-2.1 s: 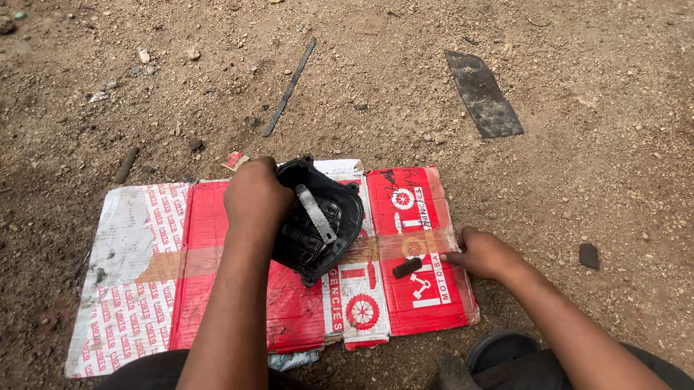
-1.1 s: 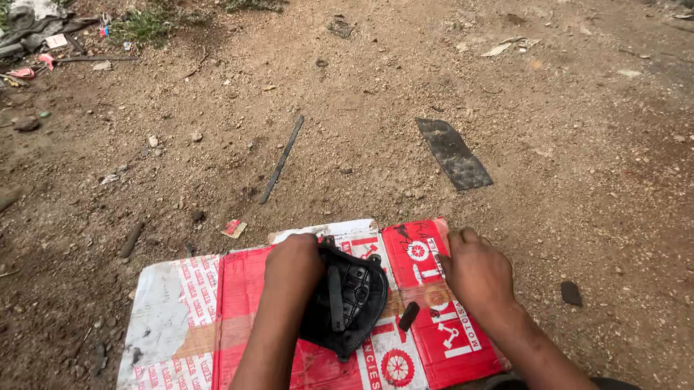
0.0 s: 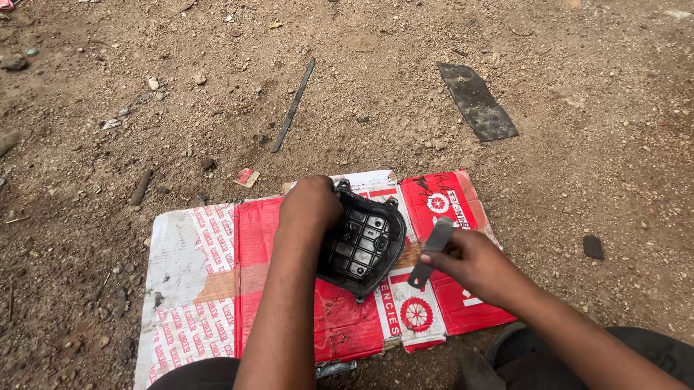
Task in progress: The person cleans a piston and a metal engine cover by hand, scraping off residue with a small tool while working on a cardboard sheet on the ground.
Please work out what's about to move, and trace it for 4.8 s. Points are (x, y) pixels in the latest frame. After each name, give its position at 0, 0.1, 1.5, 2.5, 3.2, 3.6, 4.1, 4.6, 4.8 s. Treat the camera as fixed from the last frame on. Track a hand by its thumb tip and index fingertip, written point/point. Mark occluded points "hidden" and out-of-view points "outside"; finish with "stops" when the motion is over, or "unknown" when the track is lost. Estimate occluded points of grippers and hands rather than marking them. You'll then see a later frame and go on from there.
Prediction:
black metal engine cover: (359, 241) (358, 242) (372, 260) stops
flat metal scraper blade: (432, 253) (467, 262) hidden hidden hidden hidden hidden hidden hidden
left hand: (337, 197)/(329, 195) (325, 202)/(322, 193) (387, 197)/(372, 208) (391, 203)/(360, 223) (391, 205)/(360, 222) (382, 202)/(356, 223) (383, 205)/(355, 223) (379, 201)/(355, 216) (377, 200)/(355, 214)
right hand: (428, 260)/(432, 259) (461, 258)/(468, 265) (399, 223)/(404, 214) (401, 234)/(407, 224) (406, 242)/(410, 232) (408, 243)/(412, 232) (391, 236)/(396, 222) (407, 249)/(408, 233) (418, 254)/(419, 238)

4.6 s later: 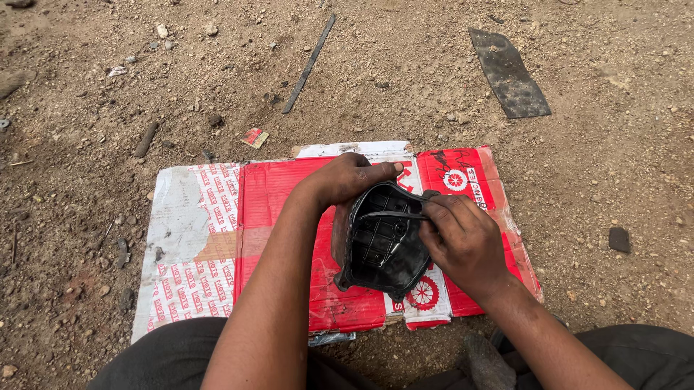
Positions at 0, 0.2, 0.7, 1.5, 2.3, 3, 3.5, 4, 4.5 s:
black metal engine cover: (383, 239) (386, 238) (394, 236) (390, 233) (393, 216) (387, 229) (390, 216) (383, 207) (381, 207)
black rubber gasket ring: (395, 222) (401, 225) (419, 249) (486, 286) (560, 273) (491, 201) (485, 189) stops
left hand: (397, 172)/(370, 188) (395, 172)/(370, 186) (394, 165)/(366, 178) (388, 165)/(368, 177) (367, 147)/(370, 175) (386, 160)/(364, 173) (388, 147)/(354, 152) (392, 142)/(347, 144) (391, 144)/(349, 149)
right hand: (424, 224)/(427, 208) (435, 230)/(439, 213) (460, 271)/(464, 250) (569, 310)/(584, 293) (683, 310)/(688, 308) (515, 162)/(501, 151) (470, 214)/(451, 201) (445, 204)/(425, 186) (445, 207)/(431, 185)

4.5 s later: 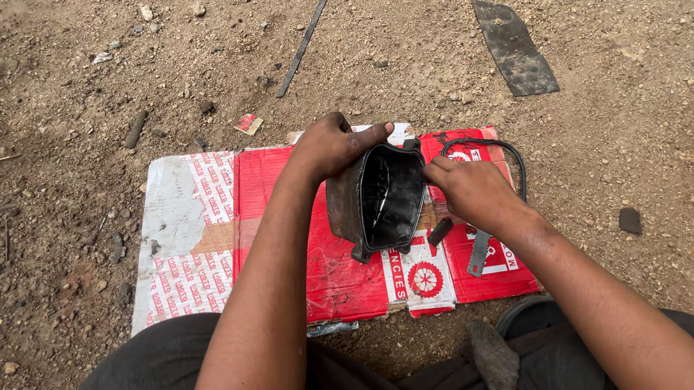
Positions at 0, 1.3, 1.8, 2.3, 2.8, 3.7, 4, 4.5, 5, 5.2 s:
thin black sealant strip: hidden hidden hidden hidden hidden hidden hidden (472, 165) (505, 181) (514, 186)
left hand: (388, 131)/(344, 137) (386, 133)/(345, 152) (389, 130)/(347, 147) (393, 132)/(349, 156) (394, 131)/(352, 155) stops
right hand: (445, 196)/(430, 174) (421, 170)/(434, 170) (420, 165)/(432, 162) (423, 171)/(434, 166) (426, 170)/(435, 170) (400, 219)/(401, 208) (407, 202)/(411, 198) (480, 170)/(472, 171) (501, 172)/(496, 170) (582, 184)/(592, 182)

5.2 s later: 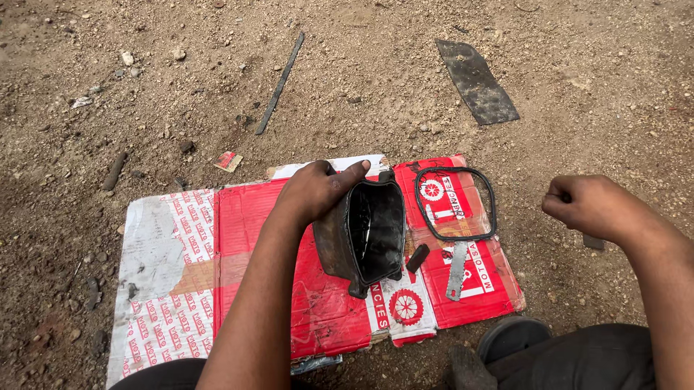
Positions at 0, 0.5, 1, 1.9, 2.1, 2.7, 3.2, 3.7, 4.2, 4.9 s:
black metal engine cover: (362, 233) (363, 231) (365, 235) (355, 241) (354, 241) (366, 232) (366, 229) (367, 232) (364, 218) (346, 203)
flat metal scraper blade: (457, 270) (457, 270) (457, 270) (457, 270) (457, 270) (457, 270) (457, 270) (457, 270) (457, 270) (467, 280)
thin black sealant strip: (487, 215) (512, 226) (534, 236) stops
left hand: (365, 166)/(329, 185) (362, 168)/(334, 185) (365, 170)/(337, 182) (364, 171)/(338, 198) (364, 172)/(339, 196) (365, 170)/(340, 190) (365, 167)/(341, 192) (366, 172)/(342, 193) (357, 173)/(329, 154) (351, 226)/(321, 138)
right hand: (549, 206)/(558, 202) (424, 201)/(427, 181) (385, 192)/(385, 182) (348, 208)/(362, 213) (352, 215)/(364, 218) (454, 238)/(472, 241) (481, 184)/(500, 184) (392, 188)/(412, 195) (458, 206)/(468, 205) (458, 269)/(473, 255)

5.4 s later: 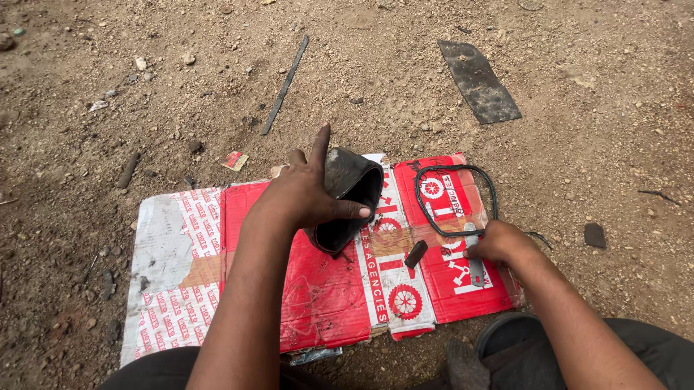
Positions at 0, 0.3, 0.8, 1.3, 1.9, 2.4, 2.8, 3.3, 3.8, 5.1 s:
black metal engine cover: (344, 200) (337, 202) (340, 212) (370, 203) (392, 174) (406, 183) (407, 179) (407, 178) (410, 181) (413, 181)
flat metal scraper blade: (473, 247) (470, 247) (452, 245) (410, 239) (411, 156) (419, 178) (438, 168) (431, 175) (433, 170) (450, 189)
left hand: (362, 224)/(321, 126) (336, 236)/(307, 151) (337, 236)/(304, 172) (391, 251)/(349, 161) (400, 225)/(373, 134) (408, 233)/(386, 139) (414, 233)/(385, 135) (411, 231)/(384, 135) (420, 235)/(391, 135) (425, 236)/(398, 133)
right hand: (468, 256)/(482, 252) (479, 255)/(490, 242) (488, 279)/(493, 279) (435, 213)/(428, 204) (423, 181)/(435, 196) (422, 202)/(427, 219) (436, 193)/(443, 208) (434, 207)/(445, 219) (441, 188)/(451, 201) (451, 219)/(453, 212)

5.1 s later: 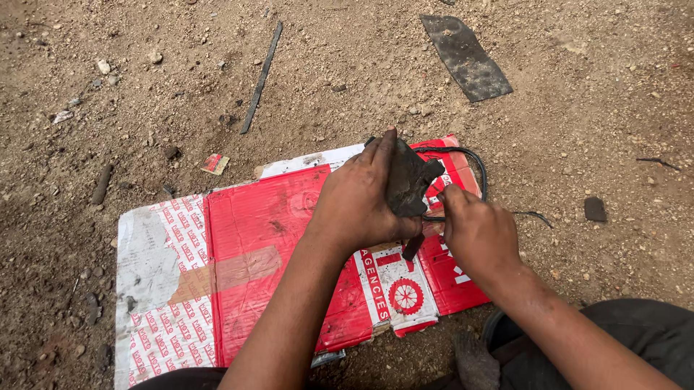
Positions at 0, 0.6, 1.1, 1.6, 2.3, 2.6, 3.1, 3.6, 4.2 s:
flat metal scraper blade: (442, 196) (444, 177) (448, 159) (446, 165) (456, 156) (457, 154) (446, 159) (447, 162) (419, 176)
left hand: (421, 237)/(385, 128) (413, 227)/(389, 133) (416, 233)/(393, 135) (416, 232)/(389, 135) (408, 226)/(383, 129) (405, 220)/(383, 126) (408, 228)/(387, 138) (404, 223)/(387, 137) (407, 220)/(384, 133)
right hand: (447, 213)/(449, 206) (446, 184)/(454, 193) (455, 163)/(466, 174) (449, 170)/(461, 180) (460, 161)/(467, 170) (462, 158)/(469, 168) (454, 152)/(465, 180) (465, 157)/(466, 187) (438, 165)/(444, 183)

